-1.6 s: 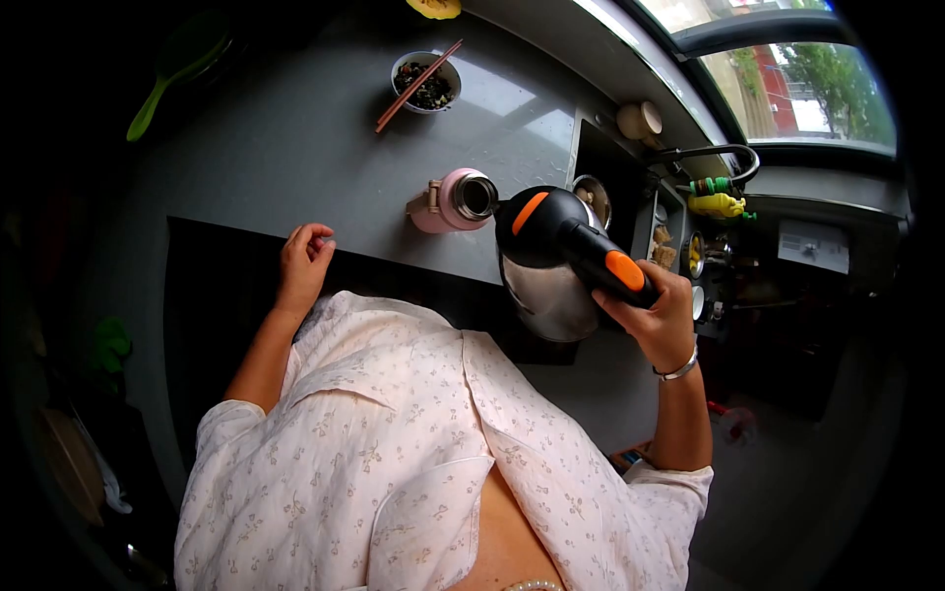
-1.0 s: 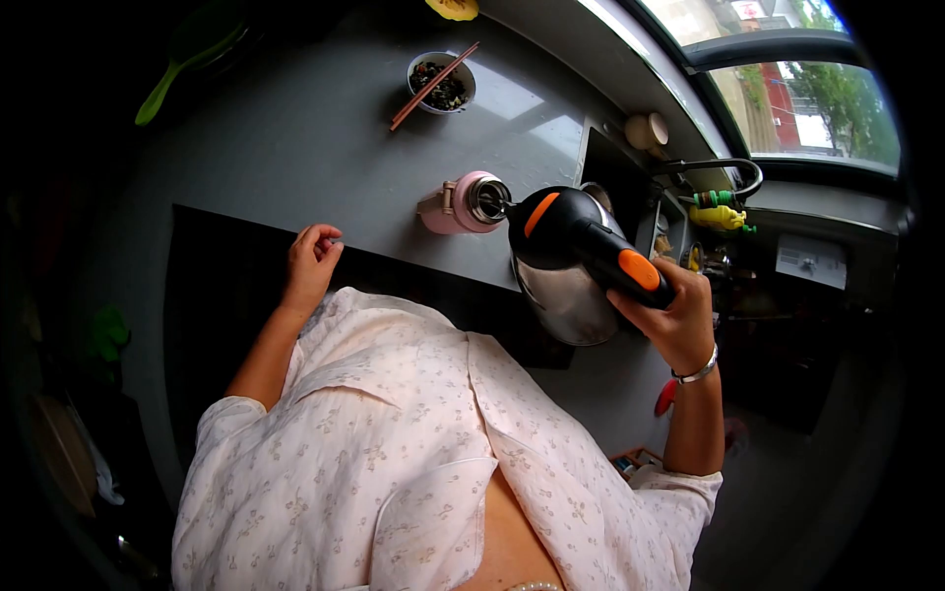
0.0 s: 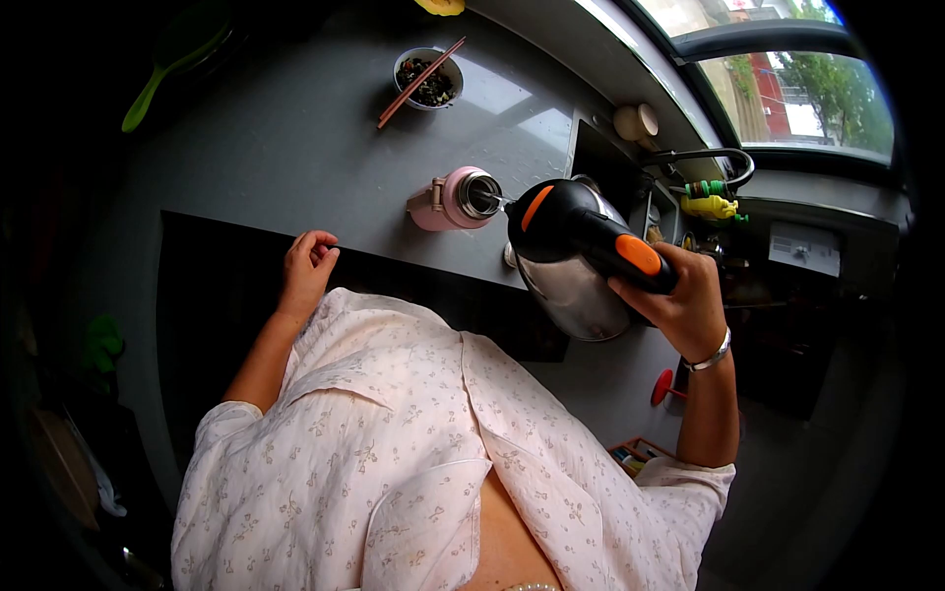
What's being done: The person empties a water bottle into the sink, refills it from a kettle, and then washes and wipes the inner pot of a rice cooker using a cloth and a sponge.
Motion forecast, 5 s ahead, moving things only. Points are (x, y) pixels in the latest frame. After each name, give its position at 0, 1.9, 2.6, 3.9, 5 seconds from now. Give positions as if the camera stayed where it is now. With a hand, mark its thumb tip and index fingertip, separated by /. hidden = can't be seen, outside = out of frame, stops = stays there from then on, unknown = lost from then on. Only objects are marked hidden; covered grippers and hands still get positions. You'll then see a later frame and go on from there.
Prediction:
right hand: (619, 283)/(635, 264) (614, 276)/(629, 251) (616, 274)/(631, 247) (622, 265)/(638, 238) (623, 268)/(638, 239)

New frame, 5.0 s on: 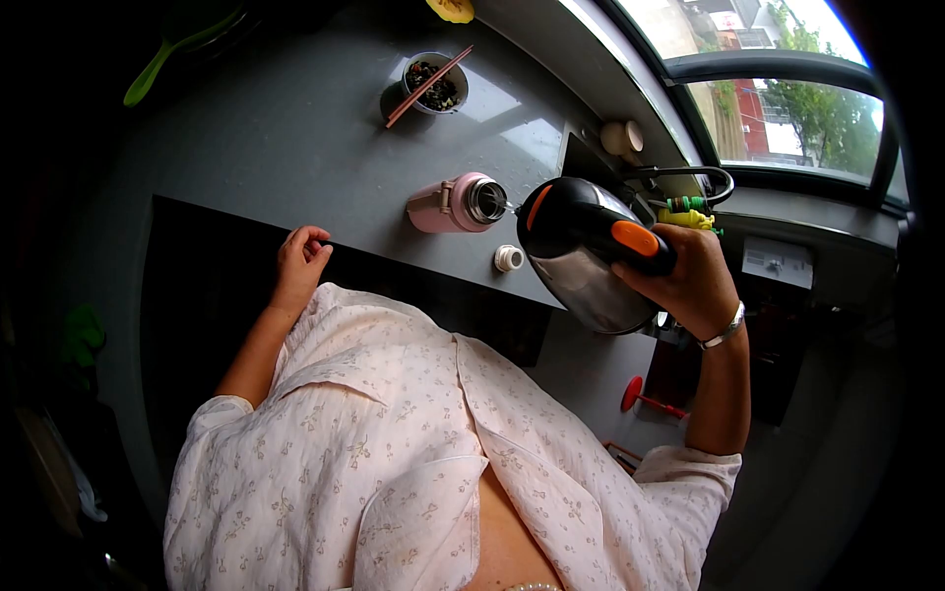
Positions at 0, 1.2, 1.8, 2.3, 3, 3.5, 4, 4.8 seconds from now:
steel kettle with black and orange handle: (586, 256) (590, 260) (592, 262) (595, 264) (597, 266) (595, 268) (594, 266) (581, 291)
right hand: (623, 270)/(635, 245) (630, 275)/(641, 250) (632, 280)/(643, 254) (633, 283)/(646, 261) (632, 285)/(648, 263) (632, 287)/(648, 265) (630, 284)/(645, 265) (641, 343)/(648, 332)

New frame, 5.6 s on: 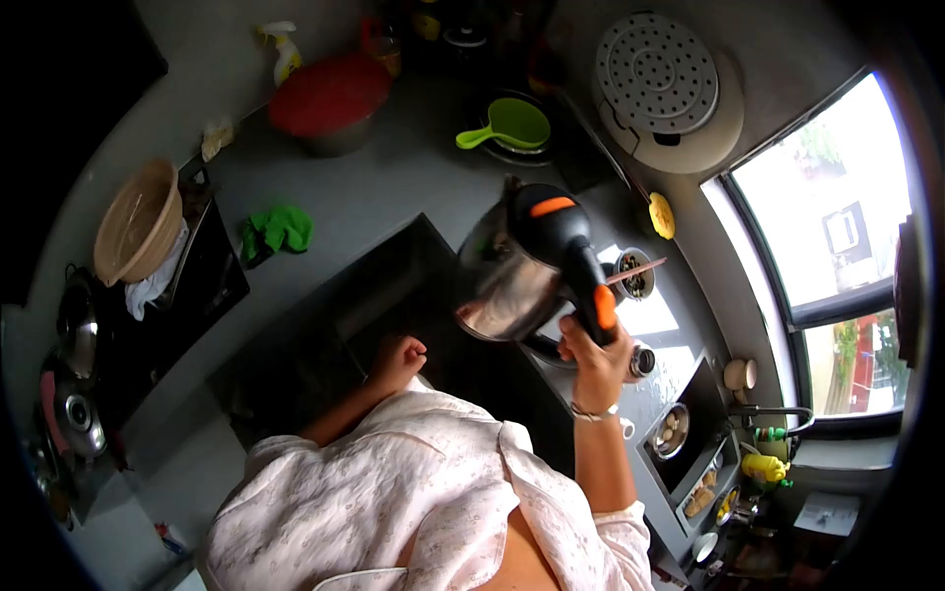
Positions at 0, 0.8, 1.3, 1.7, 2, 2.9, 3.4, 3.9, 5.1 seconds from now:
steel kettle with black and orange handle: (524, 262) (412, 148) (417, 136) (425, 148) stops
white bottle cap: (626, 428) (626, 428) (626, 428) (626, 428) (619, 424) (659, 384) (640, 364) stops
left hand: (422, 361)/(420, 352) (353, 293)/(353, 285) (366, 288)/(367, 282) (422, 308)/(426, 303) (481, 338)/(484, 332) (610, 377)/(625, 335) (616, 382)/(638, 335) stops
right hand: (563, 318)/(573, 311) (404, 169)/(424, 163) (403, 153)/(434, 153) (546, 333)/(561, 317) (622, 422)/(635, 415) (668, 392)/(684, 391) (646, 368)/(667, 372) (646, 367)/(672, 353) (652, 356)/(670, 342)

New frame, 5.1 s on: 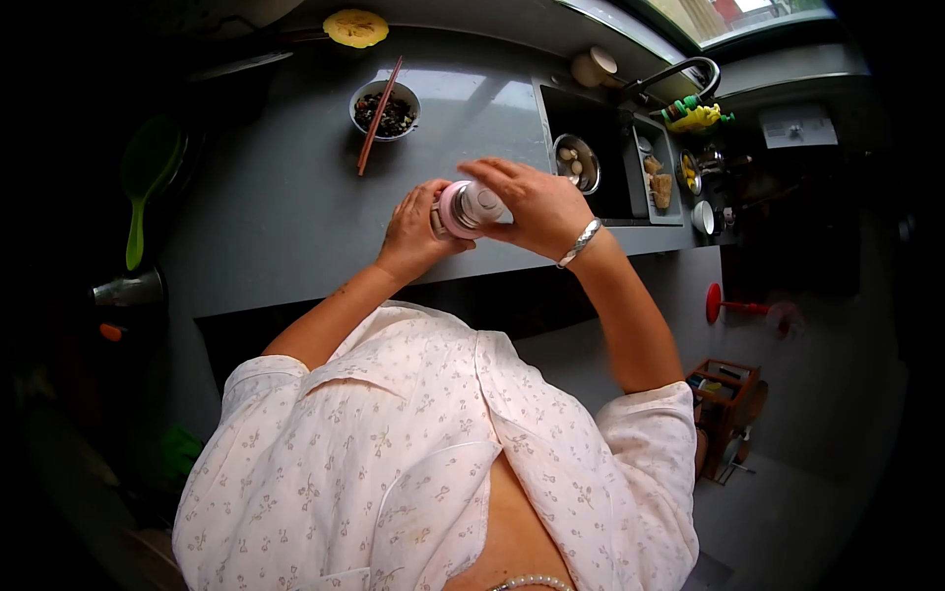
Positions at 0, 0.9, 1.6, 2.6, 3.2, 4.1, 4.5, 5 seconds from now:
pink water bottle: (456, 211) (453, 209) (453, 209) (444, 215) (446, 214) (452, 217) (449, 208) (580, 236)
white bottle cap: (483, 202) (476, 203) (480, 201) (460, 208) (466, 209) (471, 204) (495, 203) (587, 198)
left hand: (470, 246)/(448, 187) (469, 243)/(450, 188) (468, 246)/(450, 186) (481, 246)/(462, 184) (480, 251)/(455, 161) (483, 257)/(475, 189) (498, 247)/(484, 191) (619, 260)/(607, 215)
right hand: (472, 219)/(478, 177) (476, 221)/(489, 185) (479, 221)/(492, 173) (462, 217)/(481, 192) (467, 227)/(483, 191) (467, 216)/(499, 196) (518, 243)/(547, 201) (633, 364)/(631, 358)

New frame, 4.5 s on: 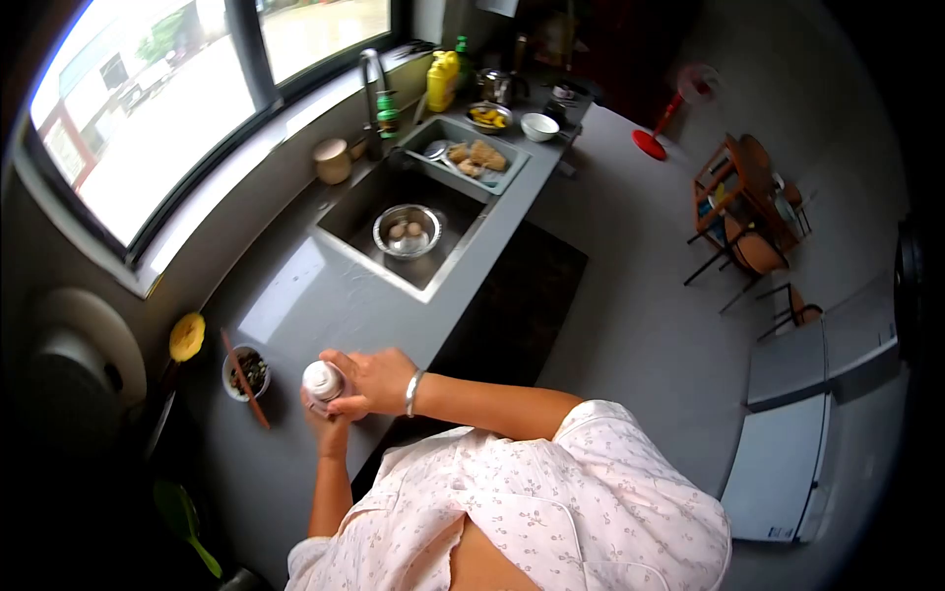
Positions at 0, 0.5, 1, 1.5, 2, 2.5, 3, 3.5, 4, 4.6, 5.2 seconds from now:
pink water bottle: (325, 396) (433, 305) (600, 208) (627, 153) (646, 123) (628, 89) (585, 54) (537, 62) (520, 65) stops
white bottle cap: (322, 380) (422, 275) (622, 179) (649, 107) (656, 102) (636, 72) (592, 40) (539, 47) (521, 49) (522, 48) hidden
left hand: (359, 398)/(319, 372) (437, 308)/(393, 293) (613, 227)/(586, 195) (641, 164)/(626, 146) (659, 131)/(639, 114) (642, 98)/(616, 81) (604, 88)/(600, 87) (586, 93)/(580, 93) (591, 94)/(586, 95) (597, 95)/(592, 98) (641, 173)/(654, 182)
right hand: (335, 406)/(331, 354) (584, 325)/(582, 319) (633, 202)/(632, 166) (632, 137)/(632, 126) (647, 142)/(649, 119) (627, 103)/(628, 88) (584, 63)/(586, 49) (534, 69)/(533, 56) (515, 69)/(513, 58) (542, 71)/(538, 64) (616, 151)/(609, 147)

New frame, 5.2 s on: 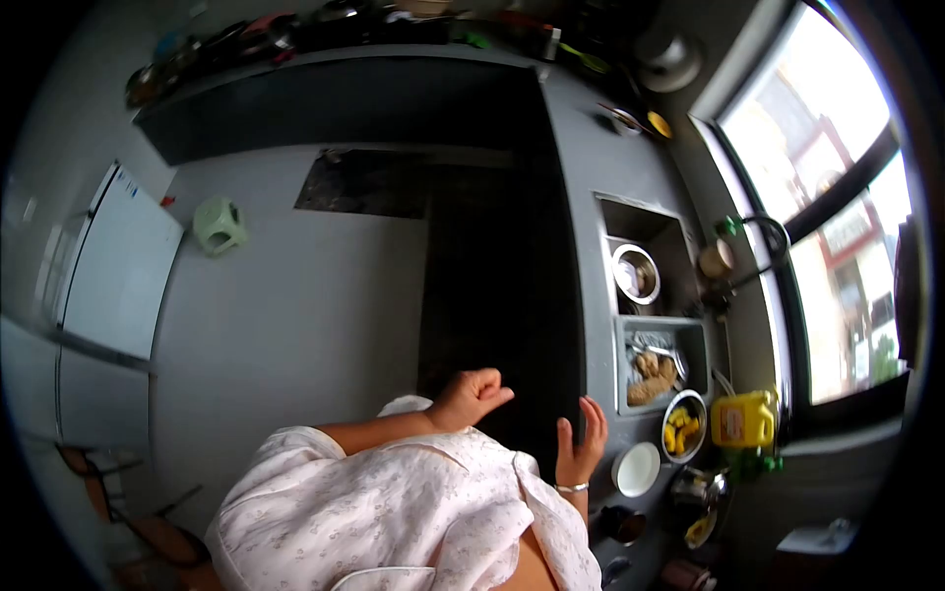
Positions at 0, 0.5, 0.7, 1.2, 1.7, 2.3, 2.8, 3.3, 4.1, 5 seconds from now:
magenta cloth with black trim: (283, 58) (283, 58) (283, 58) (283, 58) (283, 58) (283, 58) (283, 58) (283, 58) (265, 44) (201, 37)
left hand: (514, 392)/(480, 397) (391, 323)/(378, 327) (403, 296)/(391, 280) (338, 226)/(338, 232) (244, 166)/(249, 171) (229, 113)/(232, 114) (222, 84)/(225, 84) (269, 52)/(269, 52) (255, 43)/(264, 43) (195, 35)/(194, 37)
right hand: (567, 421)/(586, 403) (445, 319)/(442, 305) (438, 290)/(437, 265) (380, 232)/(374, 239) (278, 169)/(277, 172) (253, 103)/(256, 106) (261, 43)/(262, 46) (291, 22)/(296, 22) (301, 21)/(307, 19) (300, 19)/(306, 15)

